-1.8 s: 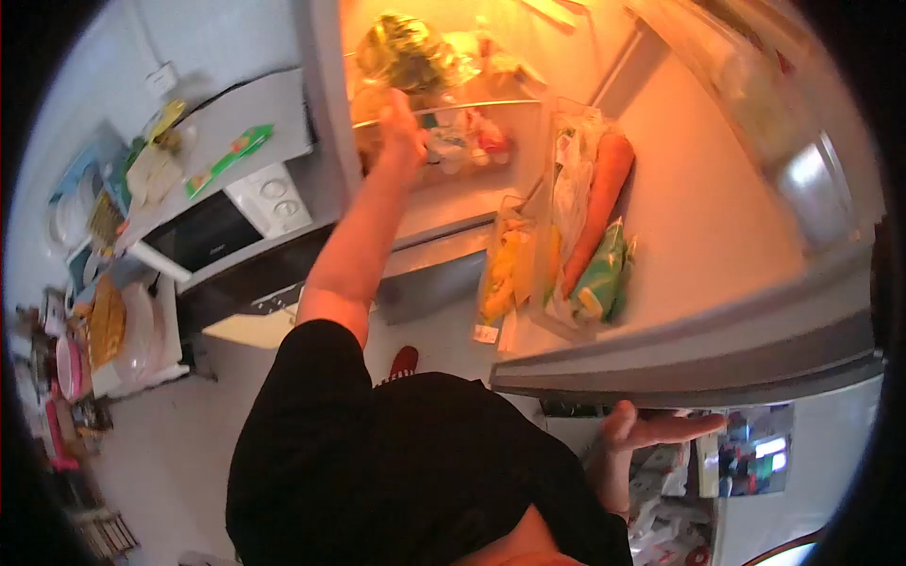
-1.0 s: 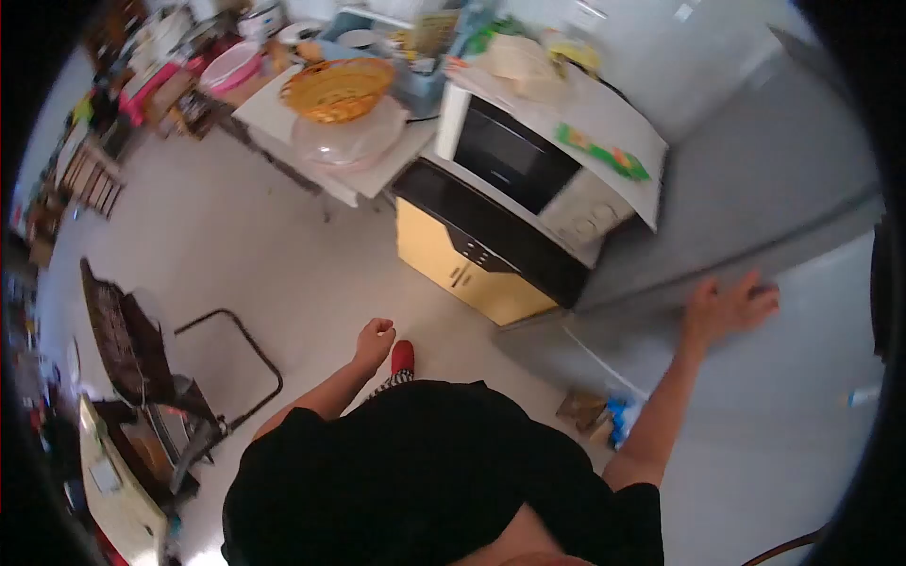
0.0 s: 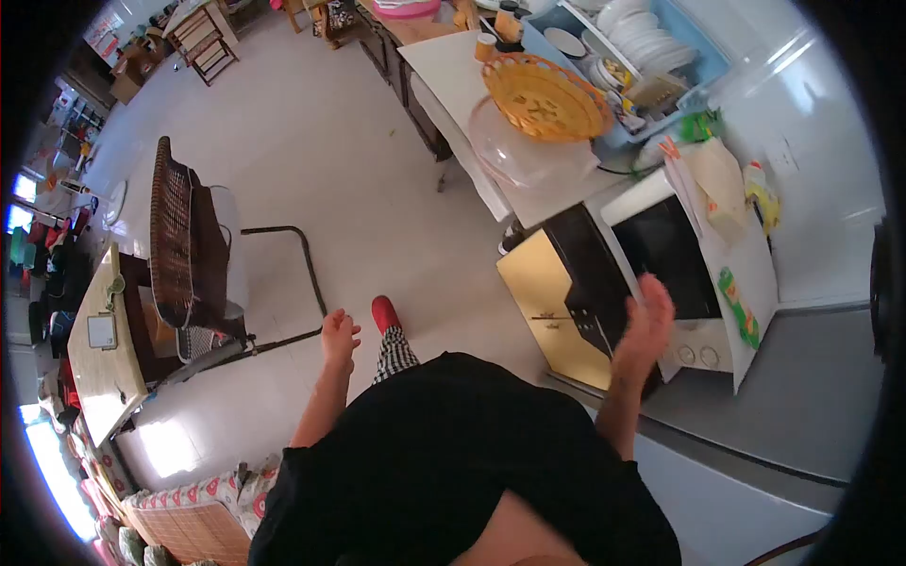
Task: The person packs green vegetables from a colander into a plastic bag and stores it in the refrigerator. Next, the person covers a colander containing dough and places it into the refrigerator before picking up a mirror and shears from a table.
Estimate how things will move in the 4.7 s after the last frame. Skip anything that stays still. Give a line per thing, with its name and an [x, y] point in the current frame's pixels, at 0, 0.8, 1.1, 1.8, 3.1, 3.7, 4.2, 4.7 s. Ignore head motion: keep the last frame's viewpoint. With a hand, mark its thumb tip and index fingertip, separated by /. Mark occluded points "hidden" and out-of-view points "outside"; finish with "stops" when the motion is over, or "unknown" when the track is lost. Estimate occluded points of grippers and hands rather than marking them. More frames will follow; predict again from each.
white colander with pink basin: [406, 6] [406, 6] [406, 6] outside [424, 36] [456, 54] stops
small orange jar with white cap: [486, 47] [486, 47] [486, 47] [486, 47] [511, 60] [520, 75] stops
orange wicker basket: [546, 98] [546, 98] [546, 98] [546, 98] [546, 98] [544, 100] [532, 152] [381, 242]
left hand: [349, 318]/[345, 312] [294, 146]/[286, 150] [318, 85]/[308, 93] [387, 2]/[391, 13] [387, 9]/[395, 14] [427, 21]/[431, 23] [484, 36]/[498, 36] [539, 120]/[543, 120]
right hand: [641, 304]/[654, 282] [387, 100]/[389, 99] [408, 62]/[408, 64] [397, 55]/[401, 62] [500, 54]/[515, 55] [491, 78]/[494, 94] [446, 128]/[469, 141] [330, 220]/[350, 227]

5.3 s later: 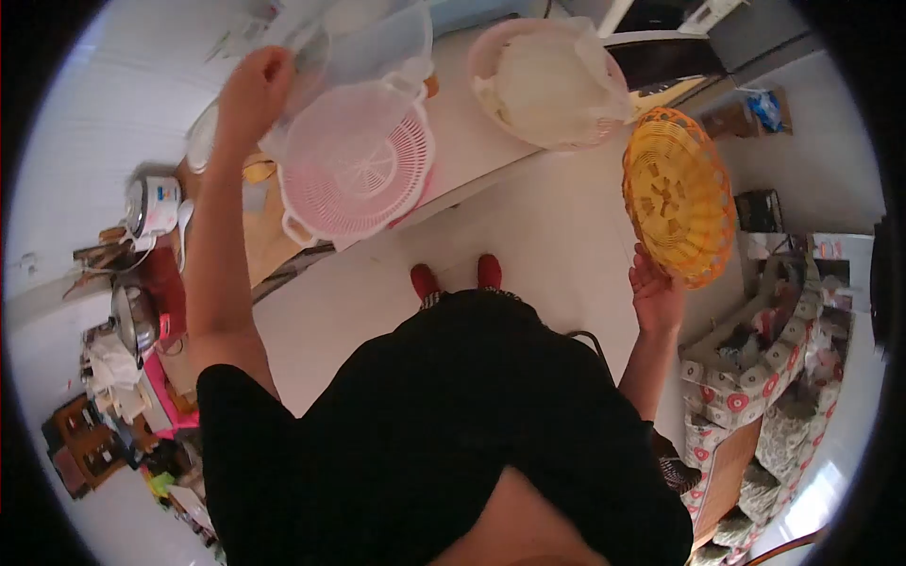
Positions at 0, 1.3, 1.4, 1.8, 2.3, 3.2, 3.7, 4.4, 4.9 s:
orange wicker basket: [678, 198] [677, 187] [676, 186] [667, 163] [704, 98] hidden outside outside outside
translucent plastic lid: [340, 78] [356, 160] [355, 159] [363, 157] [351, 156] [384, 130] stops
white mesh steamer liner: [555, 82] [555, 82] [555, 82] [555, 82] [555, 82] [555, 82] [558, 80] [426, 61] [401, 96]
left hand: [288, 68]/[288, 59] [304, 168]/[271, 143] [298, 179]/[262, 159] [314, 191]/[279, 174] [292, 184]/[246, 161] [519, 146]/[494, 109] [608, 114]/[599, 80] outside/[370, 0] [318, 27]/[305, 18]
right hand: [669, 263]/[654, 243] [669, 258]/[658, 242] [669, 256]/[657, 240] [665, 239]/[649, 221] [715, 181]/[694, 161] unknown

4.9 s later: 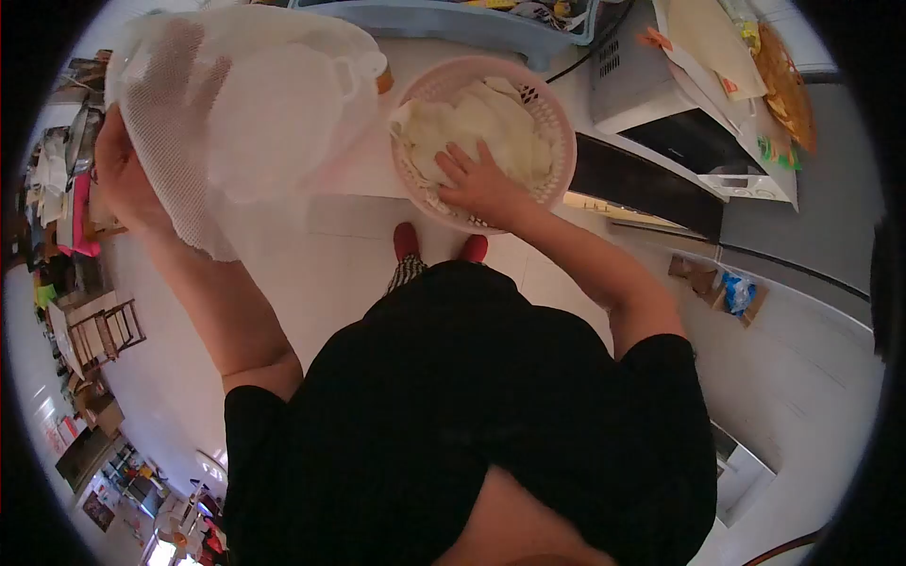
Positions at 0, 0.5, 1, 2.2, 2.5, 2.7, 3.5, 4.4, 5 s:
translucent plastic lid: [276, 120] [276, 120] [276, 120] [276, 120] [276, 120] [276, 120] [198, 119] [163, 156] [242, 120]
white mesh steamer liner: [241, 127] [281, 126] [459, 150] stops
pale dough sheets: [478, 139] [519, 111] [561, 86] [470, 138] [478, 113] [461, 108] [403, 98] [268, 125] [262, 125]
left hand: [125, 108]/[153, 61] [186, 74]/[218, 46] [519, 190]/[508, 174] [454, 131]/[470, 125] [445, 133]/[468, 116] [416, 119]/[439, 102] [167, 131]/[159, 117] [140, 185]/[131, 177] [228, 119]/[226, 105]
right hand: [464, 198]/[448, 189] [547, 106]/[536, 87] [612, 88]/[593, 71] [509, 116]/[508, 110] [545, 105]/[522, 90] [518, 123]/[493, 109] [426, 109]/[411, 101] [284, 101]/[295, 75] [297, 214]/[291, 186]

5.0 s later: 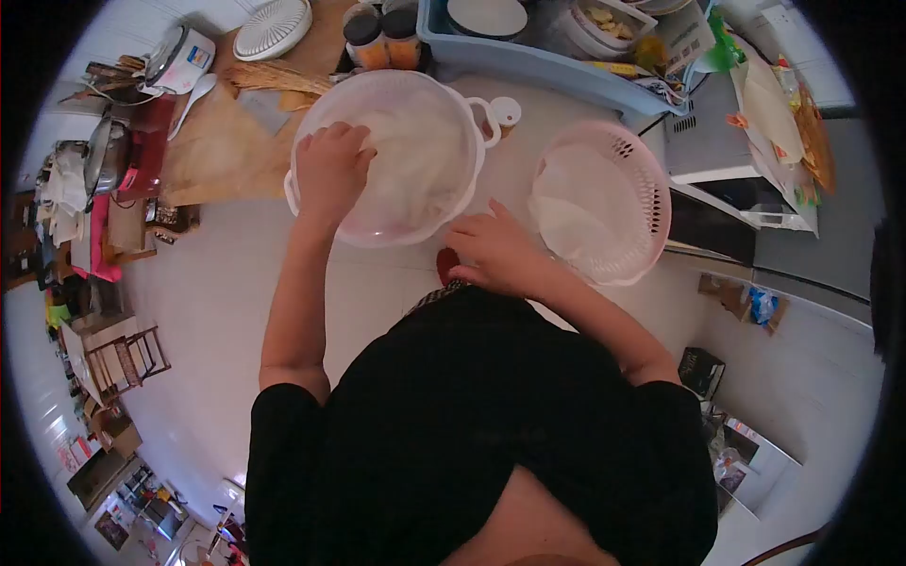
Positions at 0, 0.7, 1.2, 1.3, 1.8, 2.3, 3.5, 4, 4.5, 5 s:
gray refrigerator door: [810, 294] [810, 294] [810, 294] [810, 294] [810, 294] [810, 294] [827, 383] [829, 391] [865, 361] [865, 361]
white colander with pink basin: [392, 160] [392, 160] [391, 160] [389, 162] [437, 193] [716, 295] [762, 317] [812, 342] [793, 338] [795, 330]
translucent plastic lid: [385, 156] [392, 156] [389, 157] [387, 158] [428, 188] [716, 291] [761, 315] [814, 340] [794, 336] [795, 328]
pale dough sheets: [403, 163] [403, 163] [402, 171] [402, 173] [463, 216] [727, 316] [772, 326] [816, 359] [802, 348] [804, 338]
plastic bag of green vegetables: hidden hidden hidden hidden hidden hidden [855, 284] [855, 284] [855, 284] [861, 246]
left hand: [368, 151]/[367, 134] [381, 149]/[378, 128] [290, 166]/[280, 153] [302, 190]/[307, 192] [304, 293]/[285, 256] [700, 340]/[701, 320] [768, 325]/[762, 323] [813, 358]/[810, 355] [798, 344]/[792, 342] [798, 339]/[792, 340]
right hand: [462, 269]/[452, 239] [502, 244]/[499, 216] [465, 183]/[471, 169] [462, 182]/[472, 169] [584, 268]/[571, 216] [812, 339]/[823, 333] [826, 395]/[834, 402] [825, 436]/[826, 450] [849, 313]/[863, 312] [855, 251]/[859, 247]

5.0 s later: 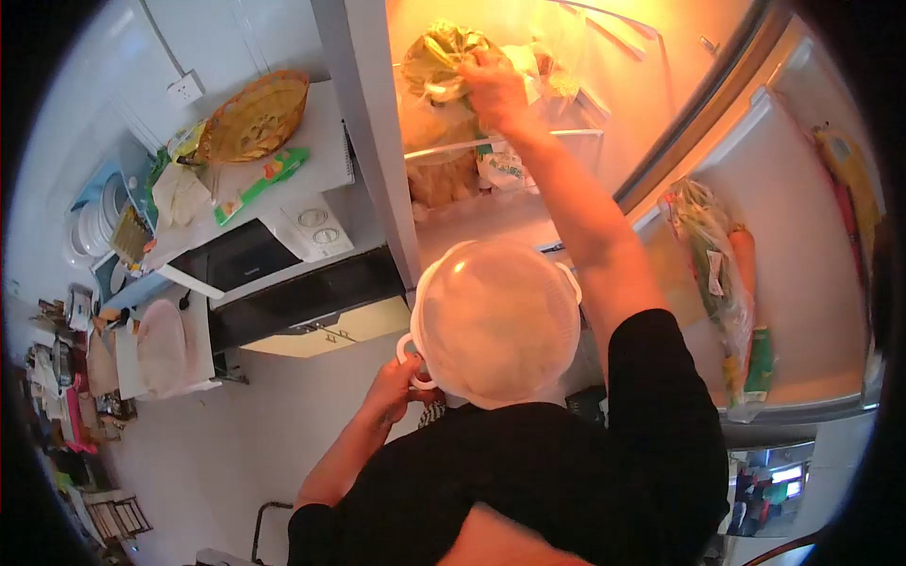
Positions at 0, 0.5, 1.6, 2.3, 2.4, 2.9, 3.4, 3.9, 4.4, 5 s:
white colander with pink basin: [495, 325] [527, 297] [529, 124] [538, 244] [539, 247] [549, 213] [518, 236] [521, 232] [523, 230] [532, 213]
translucent plastic lid: [497, 321] [535, 300] [537, 98] [546, 235] [547, 239] [560, 198] [532, 218] [539, 215] [540, 216] [551, 198]
pale dough sheets: [498, 330] [528, 304] [530, 110] [537, 249] [540, 250] [550, 219] [520, 237] [523, 234] [525, 236] [530, 220]
plastic bag of green vegetables: [446, 61] [626, 117] [706, 296] outside outside hidden hidden hidden hidden hidden
clear plastic bag of pale food: [524, 71] [524, 71] [524, 71] [524, 71] [524, 71] [524, 71] [461, 97] [490, 62] [535, 72] [641, 93]
left hand: [420, 354]/[432, 359] [435, 350]/[449, 345] [440, 111]/[455, 122] [452, 274]/[465, 272] [451, 275]/[463, 272] [463, 256]/[473, 252] [440, 286]/[447, 283] [432, 280]/[439, 285] [424, 279]/[432, 287] [409, 251]/[432, 243]
right hand: [476, 81]/[461, 68] [713, 125]/[712, 114] [773, 317]/[776, 303] outside outside outside [498, 79]/[470, 64] [505, 55]/[502, 44] [558, 51]/[543, 39] [667, 80]/[660, 71]

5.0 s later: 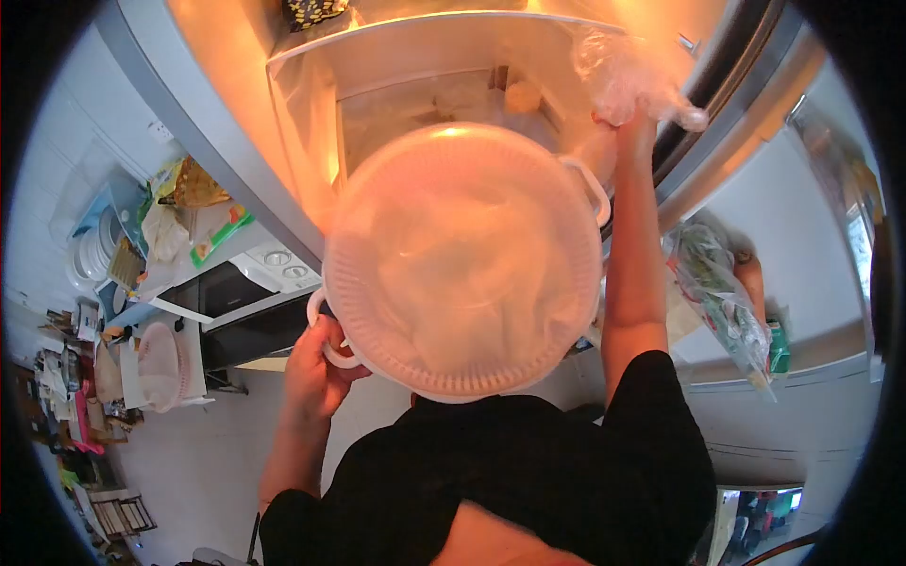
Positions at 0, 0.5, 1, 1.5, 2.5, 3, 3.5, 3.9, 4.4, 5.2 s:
gray refrigerator door: [772, 226] [772, 226] [772, 226] [772, 226] [772, 226] [772, 226] [743, 319] [696, 479] [406, 436] [293, 259]
white colander with pink basin: [463, 265] [438, 161] [418, 120] [414, 127] [414, 127] [414, 127] [414, 127] [414, 127] [414, 127] hidden
translucent plastic lid: [463, 259] [439, 120] [414, 86] [402, 95] [402, 95] [402, 95] [402, 95] [402, 95] [402, 95] hidden
pale dough sheets: [460, 273] [437, 143] [416, 104] [411, 95] [411, 95] [411, 95] hidden hidden hidden hidden
clear plastic bag of pale food: [612, 106] [563, 164] [600, 176] outside outside outside hidden hidden hidden hidden
left hand: [320, 318]/[347, 307] [341, 206]/[359, 199] [348, 142]/[353, 136] [404, 239]/[401, 221] [355, 364]/[361, 362] [384, 411]/[386, 409] [389, 484]/[389, 478] [317, 507]/[318, 502] [239, 505]/[240, 503] [206, 467]/[207, 464]
right hand: [639, 87]/[632, 78] [583, 141]/[560, 143] [632, 150]/[609, 126] unknown

